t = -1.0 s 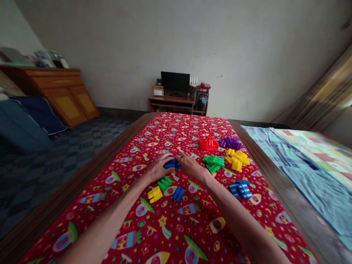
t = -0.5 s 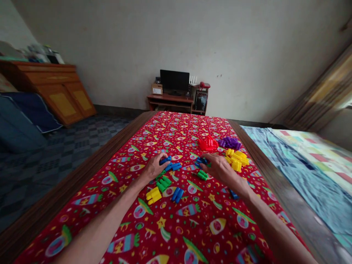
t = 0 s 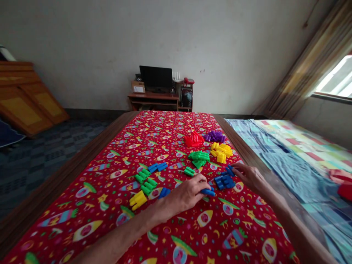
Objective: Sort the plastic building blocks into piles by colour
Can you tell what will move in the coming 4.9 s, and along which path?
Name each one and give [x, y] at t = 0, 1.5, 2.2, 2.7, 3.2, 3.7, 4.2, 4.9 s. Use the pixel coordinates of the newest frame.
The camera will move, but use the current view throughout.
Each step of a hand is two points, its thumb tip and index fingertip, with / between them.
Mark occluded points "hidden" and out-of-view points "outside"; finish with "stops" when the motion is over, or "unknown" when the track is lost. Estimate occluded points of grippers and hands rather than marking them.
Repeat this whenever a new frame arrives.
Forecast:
blue block: [208, 192] [221, 190] stops
blue block: [164, 193] [163, 196] [201, 159] [223, 176] hidden hidden hidden hidden
blue block: [162, 166] [162, 166] [176, 168] [208, 175] [218, 177] hidden hidden hidden
blue block: [153, 168] [153, 168] [153, 168] [153, 168] [153, 168] [153, 168] [153, 168] [183, 170]
left hand: [207, 194]/[211, 191] [157, 171]/[162, 162] [181, 169]/[180, 153] [215, 181]/[213, 166] [214, 178]/[221, 163] [215, 178]/[222, 173] [192, 177]/[202, 175] [184, 171]/[180, 155]
right hand: [233, 171]/[230, 168] [167, 195]/[165, 193] [198, 166]/[195, 161] [221, 170]/[220, 174] [223, 164]/[220, 167] [238, 169]/[235, 161] [237, 176]/[236, 172] [192, 176]/[182, 169]

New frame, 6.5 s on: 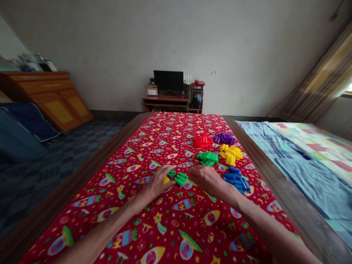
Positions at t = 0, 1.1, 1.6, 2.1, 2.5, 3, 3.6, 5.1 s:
green block: [181, 179] [198, 169] [201, 163] hidden hidden hidden hidden hidden
green block: [172, 174] [185, 153] [200, 150] [207, 152] hidden hidden hidden hidden
yellow block: [167, 180] [167, 174] [167, 174] [167, 174] [167, 174] [167, 174] [178, 174] hidden
left hand: [174, 180]/[177, 168] [185, 158]/[185, 149] [200, 152]/[201, 145] [206, 151]/[208, 150] [203, 148]/[208, 148] [202, 169]/[203, 155] [179, 178]/[177, 163] [174, 162]/[177, 162]
right hand: [193, 177]/[192, 180] [201, 169]/[199, 168] [197, 178]/[189, 169] [214, 164]/[209, 160] [215, 163]/[211, 160] [217, 156]/[218, 160] [188, 179]/[183, 176] [210, 148]/[214, 158]

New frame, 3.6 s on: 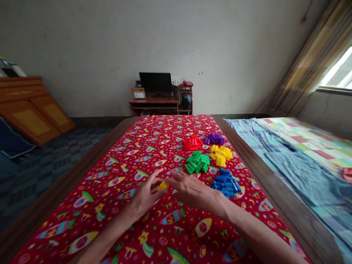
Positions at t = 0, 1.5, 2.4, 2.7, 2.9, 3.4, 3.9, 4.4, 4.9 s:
left hand: [167, 189]/[165, 171] [162, 170]/[166, 170] [142, 169]/[148, 163] [142, 168]/[148, 164] [142, 168]/[147, 165] [142, 169]/[147, 164] [141, 169]/[147, 164] [182, 189]/[189, 174] [240, 196]/[238, 191]
right hand: [176, 189]/[170, 187] [197, 153]/[202, 163] [150, 233]/[159, 226] [150, 232]/[160, 225] [150, 231]/[160, 224] [150, 233]/[160, 226] [152, 233]/[162, 231] [247, 124]/[234, 123] unknown

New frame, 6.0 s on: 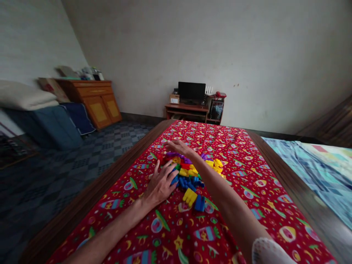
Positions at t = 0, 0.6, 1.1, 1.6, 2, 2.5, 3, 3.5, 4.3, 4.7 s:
left hand: [176, 179]/[179, 173] [204, 198]/[206, 190] [158, 185]/[160, 167] [164, 172]/[158, 155] [163, 156]/[162, 157] [157, 154]/[159, 152] [167, 164]/[165, 151] [165, 165]/[167, 154] [160, 159]/[162, 156] [167, 160]/[171, 154]
right hand: [168, 139]/[165, 146] [201, 152]/[194, 155] [182, 158]/[176, 155] [171, 175]/[167, 160] [169, 160]/[168, 153] [177, 143]/[177, 147] [166, 157]/[166, 148] [177, 161]/[174, 157] [187, 157]/[183, 154] [174, 175]/[172, 160]

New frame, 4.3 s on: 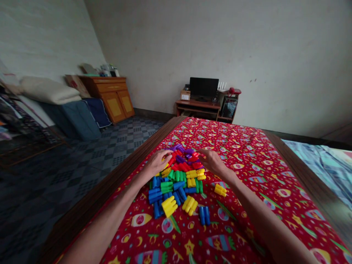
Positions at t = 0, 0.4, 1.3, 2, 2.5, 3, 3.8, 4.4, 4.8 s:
yellow block: [190, 205] [190, 205] [190, 205] [190, 205] [190, 205] [190, 205] [190, 205] [210, 194] [202, 200]
blue block: [205, 216] [205, 216] [205, 216] [205, 216] [205, 216] [205, 216] [205, 216] [229, 211] [230, 216]
left hand: [172, 156]/[174, 154] [180, 159]/[183, 153] [180, 156]/[181, 147] [202, 166]/[207, 164] [170, 176]/[172, 167] [185, 145]/[189, 143] [214, 179]/[219, 167] [217, 202]/[222, 176] [187, 152]/[188, 149]
right hand: [200, 157]/[195, 153] [186, 175]/[184, 159] [199, 161]/[196, 151] [224, 162]/[219, 159] [241, 157]/[230, 159] [250, 157]/[239, 158] [240, 159]/[228, 160] [251, 156]/[239, 158] [247, 156]/[233, 154]

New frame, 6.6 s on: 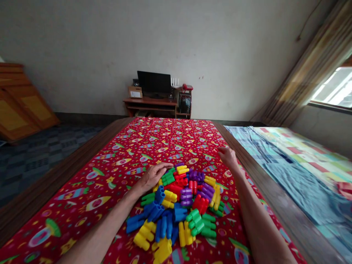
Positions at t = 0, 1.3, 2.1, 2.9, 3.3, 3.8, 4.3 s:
red block: hidden [170, 185] [170, 185] [170, 185] [171, 182] [212, 147] [213, 149]
right hand: [217, 153]/[215, 152] [190, 160]/[186, 157] [199, 157]/[195, 158] [174, 178]/[164, 174] [169, 188]/[161, 183] [217, 148]/[212, 145] [217, 146]/[214, 145]

